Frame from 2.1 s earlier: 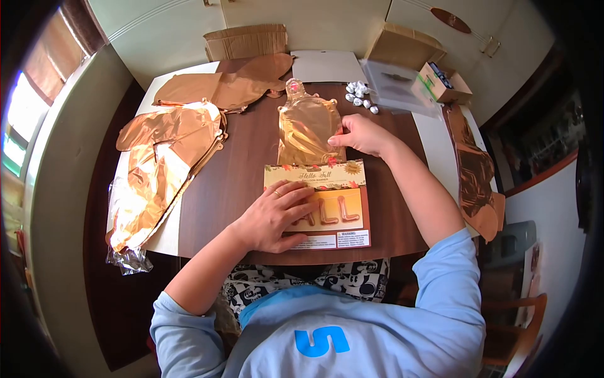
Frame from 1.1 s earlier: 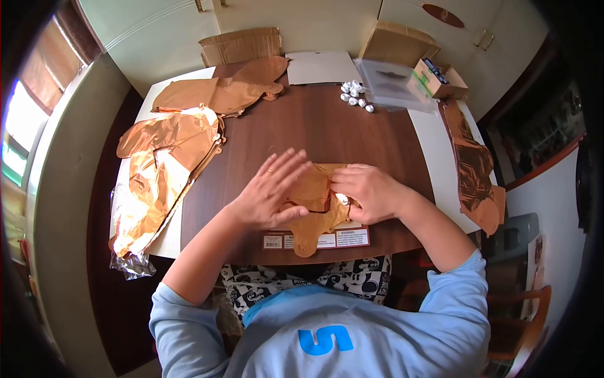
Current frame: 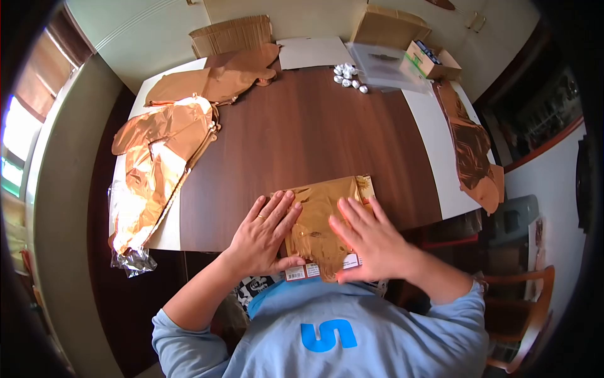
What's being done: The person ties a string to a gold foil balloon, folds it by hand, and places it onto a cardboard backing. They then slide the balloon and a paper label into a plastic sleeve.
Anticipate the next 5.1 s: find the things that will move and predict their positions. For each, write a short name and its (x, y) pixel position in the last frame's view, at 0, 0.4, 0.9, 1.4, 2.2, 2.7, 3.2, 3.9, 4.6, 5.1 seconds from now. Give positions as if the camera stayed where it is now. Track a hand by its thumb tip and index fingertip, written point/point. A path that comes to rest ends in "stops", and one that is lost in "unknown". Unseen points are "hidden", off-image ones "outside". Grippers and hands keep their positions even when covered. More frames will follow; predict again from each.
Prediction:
gold foil balloon: (323, 219) (331, 221) (361, 207) (341, 210) (333, 210) (331, 208) (331, 200) (330, 199) (324, 203) (332, 201)
printed cardboard backing card: (328, 227) (331, 232) (362, 220) (343, 222) (339, 220) (337, 220) (337, 210) (334, 210) (331, 211) (336, 210)
left hand: (305, 261)/(297, 204) (275, 249)/(266, 191) (343, 243)/(335, 200) (313, 246)/(320, 202) (302, 244)/(300, 202) (300, 241)/(297, 196) (293, 228)/(297, 196) (313, 222)/(303, 185) (316, 230)/(302, 186) (316, 230)/(301, 186)
right hand: (341, 275)/(335, 217) (360, 245)/(355, 227) (359, 240)/(348, 227) (356, 234)/(360, 202) (324, 267)/(313, 237) (319, 277)/(305, 245) (314, 269)/(303, 233) (318, 266)/(308, 236) (320, 210)/(331, 168) (377, 177)/(381, 141)

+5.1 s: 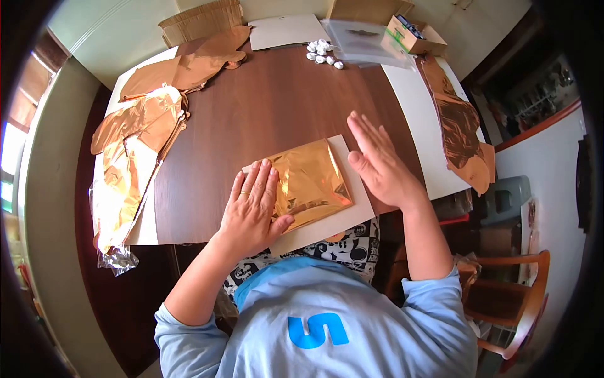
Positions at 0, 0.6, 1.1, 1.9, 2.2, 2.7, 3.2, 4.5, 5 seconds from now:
gold foil balloon: (304, 184) (292, 192) (294, 191) (297, 188) (300, 185) (299, 185) (299, 185) (295, 188) (300, 182)
left hand: (289, 216)/(271, 170) (273, 224)/(269, 176) (264, 248)/(277, 225) (268, 207)/(265, 176) (265, 208)/(265, 176) (258, 191)/(256, 169) (278, 207)/(268, 171) (300, 212)/(277, 163) (297, 201)/(284, 162)
right hand: (349, 156)/(354, 117) (281, 202)/(282, 155) (282, 202)/(282, 155) (280, 205)/(282, 155) (275, 264)/(272, 217) (280, 267)/(270, 226) (280, 265)/(277, 223) (302, 190)/(317, 145) (363, 213)/(375, 217)

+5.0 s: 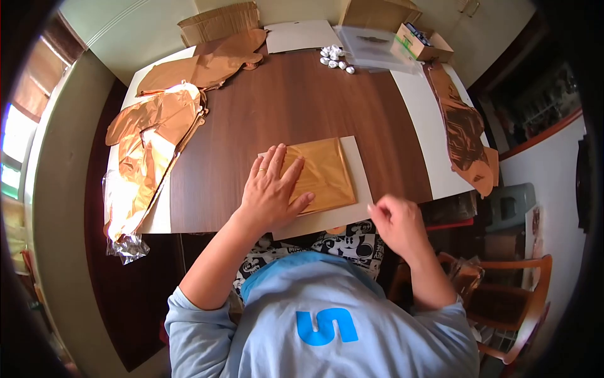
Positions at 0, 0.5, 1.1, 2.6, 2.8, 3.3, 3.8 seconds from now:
printed cardboard backing card: (316, 186) (323, 198) (347, 134) (315, 167) stops
left hand: (310, 194)/(299, 158) (309, 199)/(295, 155) (315, 230)/(300, 159) (287, 172)/(286, 140) (283, 171)/(280, 132) (272, 170)/(272, 125) (274, 154)/(278, 142)
right hand: (371, 207)/(382, 211) (367, 216)/(357, 214) (384, 166)/(390, 165) (320, 160)/(313, 136) (322, 161)/(314, 136) (326, 158)/(315, 134) (329, 160)/(317, 135)

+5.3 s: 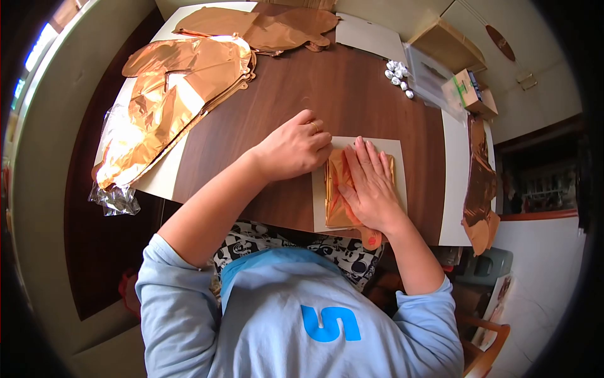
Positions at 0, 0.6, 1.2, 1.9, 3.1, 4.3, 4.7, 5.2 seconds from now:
left hand: (317, 158)/(323, 148) (321, 151)/(321, 147) (315, 142)/(313, 137) (328, 196)/(329, 146) unknown

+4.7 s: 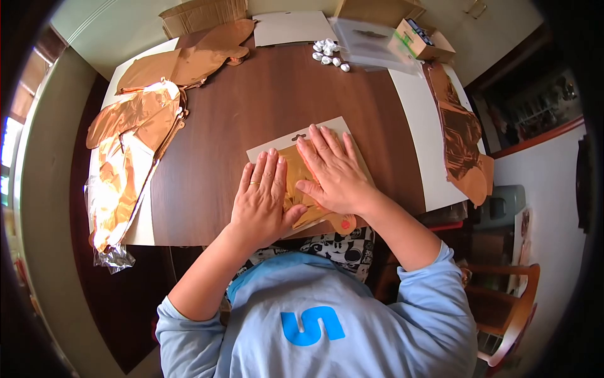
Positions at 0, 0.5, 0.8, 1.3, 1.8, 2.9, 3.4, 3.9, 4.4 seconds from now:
gold foil balloon: (307, 185) (306, 189) (304, 187) (309, 186) (311, 182) (314, 175) stops
left hand: (302, 207)/(280, 160) (316, 207)/(288, 157) (308, 218)/(283, 165) (299, 229)/(306, 207) (295, 228)/(299, 206) (286, 207)/(295, 192) (275, 185)/(285, 177) (273, 182)/(284, 176) (288, 202)/(295, 195)
right hand: (299, 183)/(303, 138) (300, 186)/(302, 140) (299, 184)/(302, 139) (301, 178)/(302, 138) (300, 180)/(303, 138) (356, 97)/(360, 97) (333, 215)/(333, 185) (337, 195)/(338, 189) (357, 177)/(356, 143)

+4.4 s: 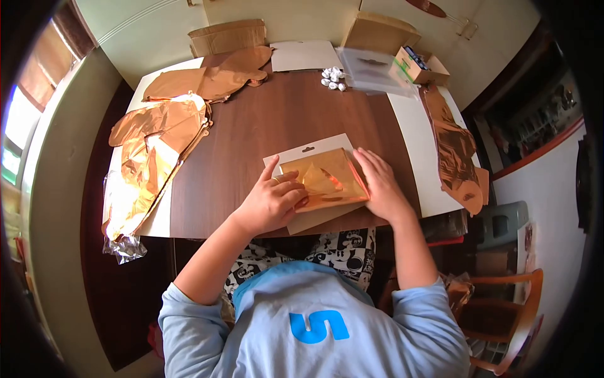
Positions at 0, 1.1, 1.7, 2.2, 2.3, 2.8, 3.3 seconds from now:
gold foil balloon: (323, 180) (319, 188) (337, 202) (346, 210) (354, 205) (390, 193) (416, 188)
printed cardboard backing card: (320, 183) (316, 186) (331, 203) (339, 210) (346, 206) (379, 199) (404, 190)
clear plastic sleeve: (376, 72) (376, 72) (376, 72) (376, 72) (376, 72) (379, 74) (392, 72)
left hand: (297, 201)/(304, 195) (321, 223)/(304, 173) (324, 241)/(322, 186) (335, 249)/(333, 195) (339, 237)/(336, 183) (371, 77)/(368, 70) (395, 54)/(390, 52)
right hand: (358, 183)/(356, 153) (324, 184)/(323, 149) (368, 239)/(350, 245) (360, 229)/(355, 223) (367, 225)/(361, 222) (408, 208)/(403, 199) (432, 205)/(430, 193)

